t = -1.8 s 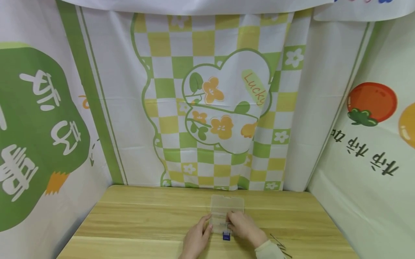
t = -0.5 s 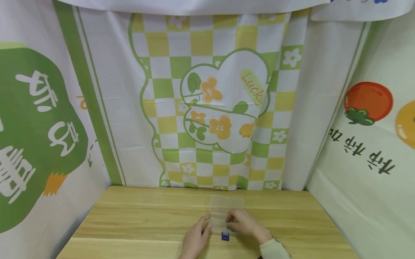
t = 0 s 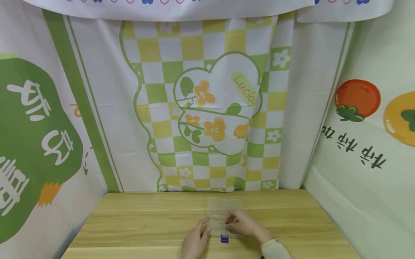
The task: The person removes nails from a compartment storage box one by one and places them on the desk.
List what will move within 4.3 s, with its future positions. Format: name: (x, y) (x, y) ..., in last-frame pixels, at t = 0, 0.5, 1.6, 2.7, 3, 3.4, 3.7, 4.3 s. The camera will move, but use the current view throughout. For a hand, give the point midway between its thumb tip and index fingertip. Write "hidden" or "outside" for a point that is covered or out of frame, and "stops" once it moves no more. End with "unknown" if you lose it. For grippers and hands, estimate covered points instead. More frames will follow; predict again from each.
thin metal nail: (225, 224) (234, 223) (268, 238) (276, 250) stops
right hand: (229, 223) (238, 222) (272, 238) (281, 250) stops

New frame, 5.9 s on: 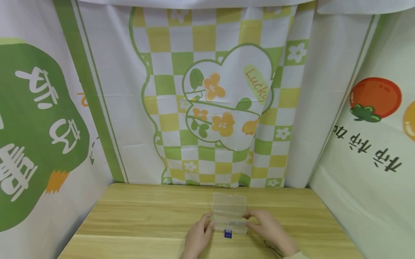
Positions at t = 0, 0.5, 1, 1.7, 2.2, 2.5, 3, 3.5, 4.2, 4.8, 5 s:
thin metal nail: hidden hidden hidden hidden hidden hidden hidden (233, 222) (237, 219) (250, 222) (254, 224)
right hand: (246, 219) (239, 222) (237, 223) (237, 222) (237, 222) (237, 222) (237, 223) (236, 222) (240, 219) (253, 221) (258, 224)

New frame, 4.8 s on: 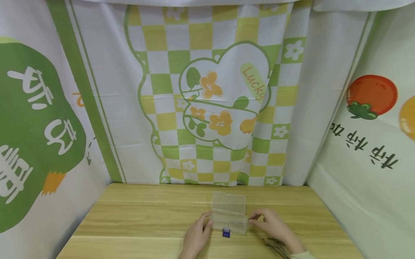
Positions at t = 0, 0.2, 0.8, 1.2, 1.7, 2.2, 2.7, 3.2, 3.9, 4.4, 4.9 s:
thin metal nail: (248, 220) (252, 223) (267, 232) (273, 238) (275, 240) (275, 239) (275, 239) hidden hidden hidden hidden
right hand: (251, 220) (256, 223) (269, 233) (279, 237) (280, 240) (281, 239) (280, 239) (273, 230) (242, 219) stops

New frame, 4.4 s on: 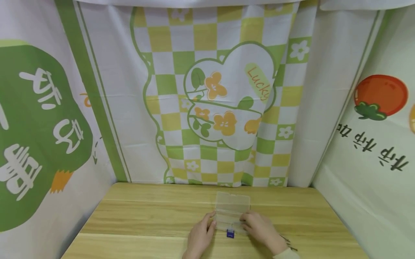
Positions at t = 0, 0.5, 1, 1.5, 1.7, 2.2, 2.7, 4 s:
thin metal nail: hidden hidden hidden (240, 223) (240, 222) (240, 221) (249, 217) (294, 245)
right hand: (244, 223) (246, 222) (246, 223) (244, 223) (244, 224) (244, 222) (254, 218) (298, 244)

